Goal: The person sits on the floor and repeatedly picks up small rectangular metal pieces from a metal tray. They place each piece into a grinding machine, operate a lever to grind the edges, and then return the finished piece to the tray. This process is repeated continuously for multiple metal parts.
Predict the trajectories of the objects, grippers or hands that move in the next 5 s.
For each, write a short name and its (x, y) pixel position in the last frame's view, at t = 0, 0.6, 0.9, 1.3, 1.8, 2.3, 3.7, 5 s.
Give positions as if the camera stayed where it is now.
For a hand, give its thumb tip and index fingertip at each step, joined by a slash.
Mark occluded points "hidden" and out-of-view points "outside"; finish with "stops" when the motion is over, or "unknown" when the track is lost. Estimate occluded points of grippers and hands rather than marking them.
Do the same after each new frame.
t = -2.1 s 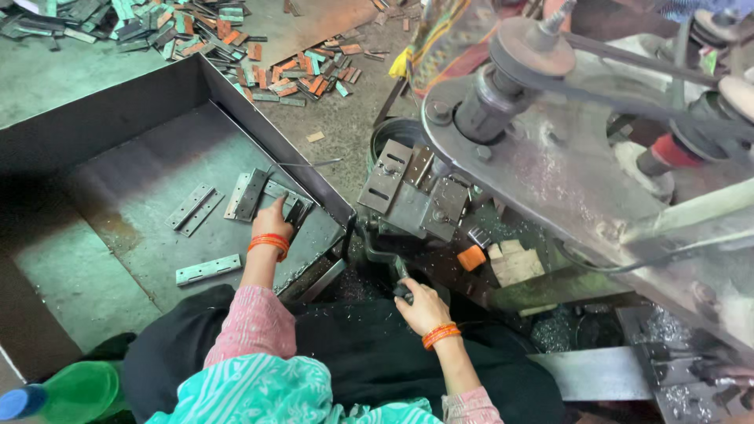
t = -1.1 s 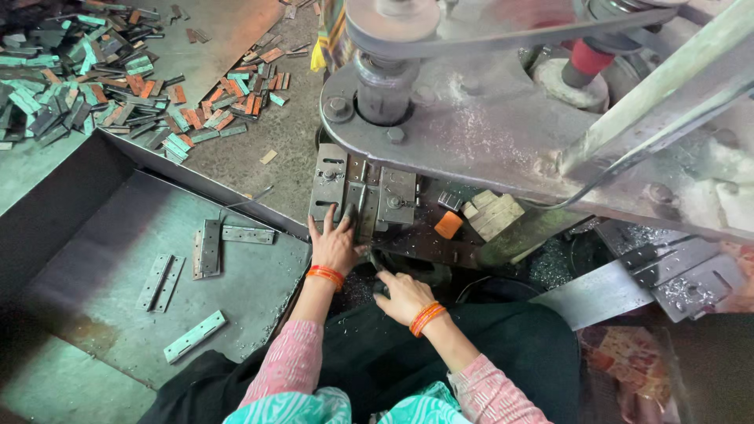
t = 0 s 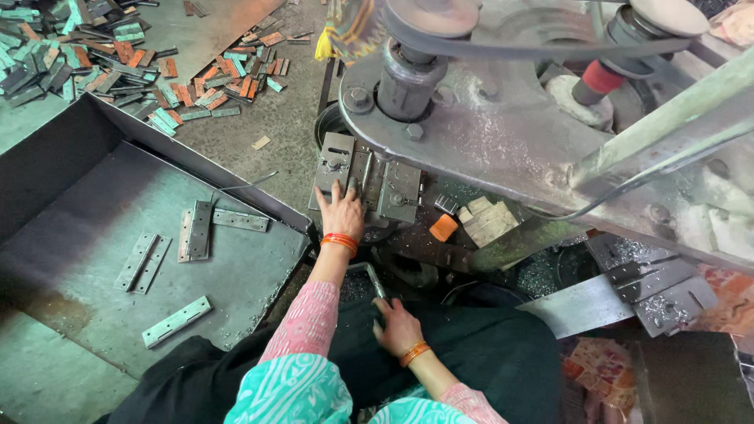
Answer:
steel hinge with holes: (365, 183) (368, 173) (372, 175) (364, 166) (363, 178) (362, 211) (364, 196) (364, 168)
bent metal lever handle: (375, 283) (374, 281) (376, 275) (372, 282) (369, 270) (373, 271) (376, 263) (371, 263)
left hand: (359, 209)/(355, 205) (364, 195)/(363, 181) (364, 203)/(361, 188) (358, 186)/(357, 176) (357, 205)/(353, 196) (351, 239)/(351, 226) (356, 224)/(355, 214) (360, 196)/(359, 191)
right hand: (374, 323)/(375, 300) (373, 322)/(373, 296) (376, 313)/(378, 286) (369, 321)/(370, 299) (371, 301)/(374, 280) stops

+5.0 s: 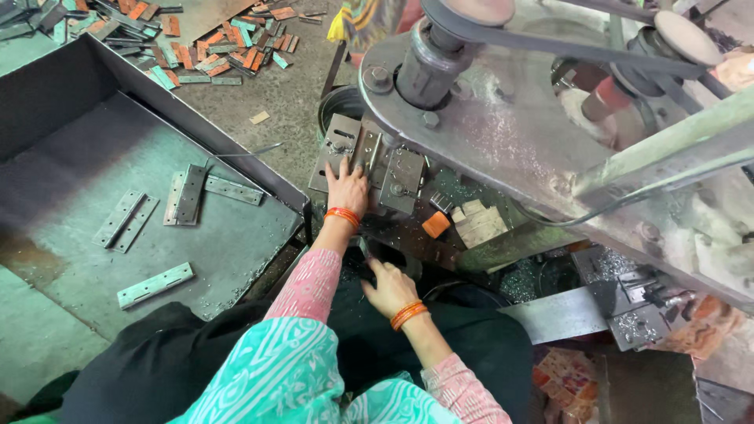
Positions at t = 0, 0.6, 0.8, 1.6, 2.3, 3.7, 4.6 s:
steel hinge with holes: (371, 157) (369, 152) (372, 151) (127, 223) stops
steel hinge with holes: (155, 285) (155, 285) (155, 285) (155, 285) (186, 278) (354, 186) (363, 172)
bent metal lever handle: (366, 252) (363, 254) (364, 268) (366, 260) (366, 255) (357, 252) (359, 271)
left hand: (363, 184)/(362, 180) (359, 184)/(354, 181) (362, 177)/(358, 172) (165, 287)/(177, 265) (182, 273)/(202, 261) (339, 236)/(356, 204) (337, 221)/(355, 204)
right hand: (366, 287)/(369, 265) (363, 290)/(367, 268) (359, 308)/(362, 285) (367, 297)/(371, 274) (368, 292)/(371, 272) (354, 285)/(360, 264) (353, 312)/(356, 287)

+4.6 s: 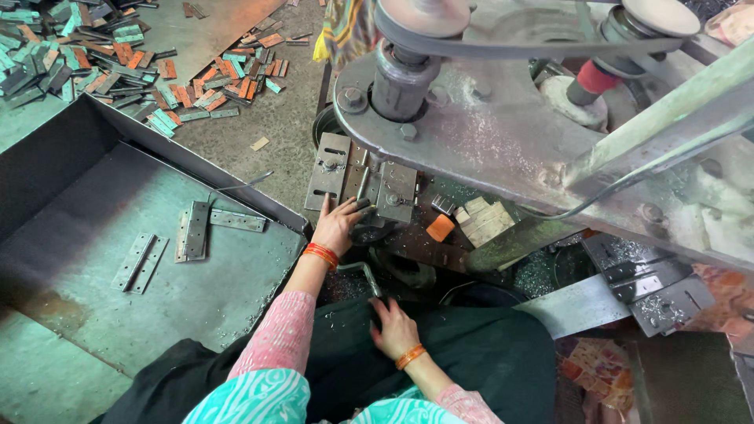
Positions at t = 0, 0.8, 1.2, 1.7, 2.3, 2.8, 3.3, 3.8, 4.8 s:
steel hinge with holes: (363, 185) (362, 175) (365, 178) (368, 170) (365, 168) (368, 167) (364, 195) (364, 190) (378, 230)
bent metal lever handle: (372, 281) (373, 275) (369, 273) (368, 265) (367, 268) (369, 282) (370, 266) (371, 268) (383, 266)
left hand: (346, 234)/(361, 216) (353, 208)/(352, 191) (357, 199)/(357, 186) (357, 203)/(356, 185) (359, 187)/(356, 166) (361, 185)/(356, 173) (357, 230)/(351, 210) (367, 212)/(354, 203) (353, 220)/(350, 215)
right hand: (371, 323)/(372, 298) (369, 318)/(370, 292) (368, 308)/(371, 285) (368, 305)/(371, 280) (368, 307)/(369, 283) (367, 325)/(368, 301) (368, 303)/(372, 281) (371, 304)/(373, 279) (407, 237)/(411, 221)

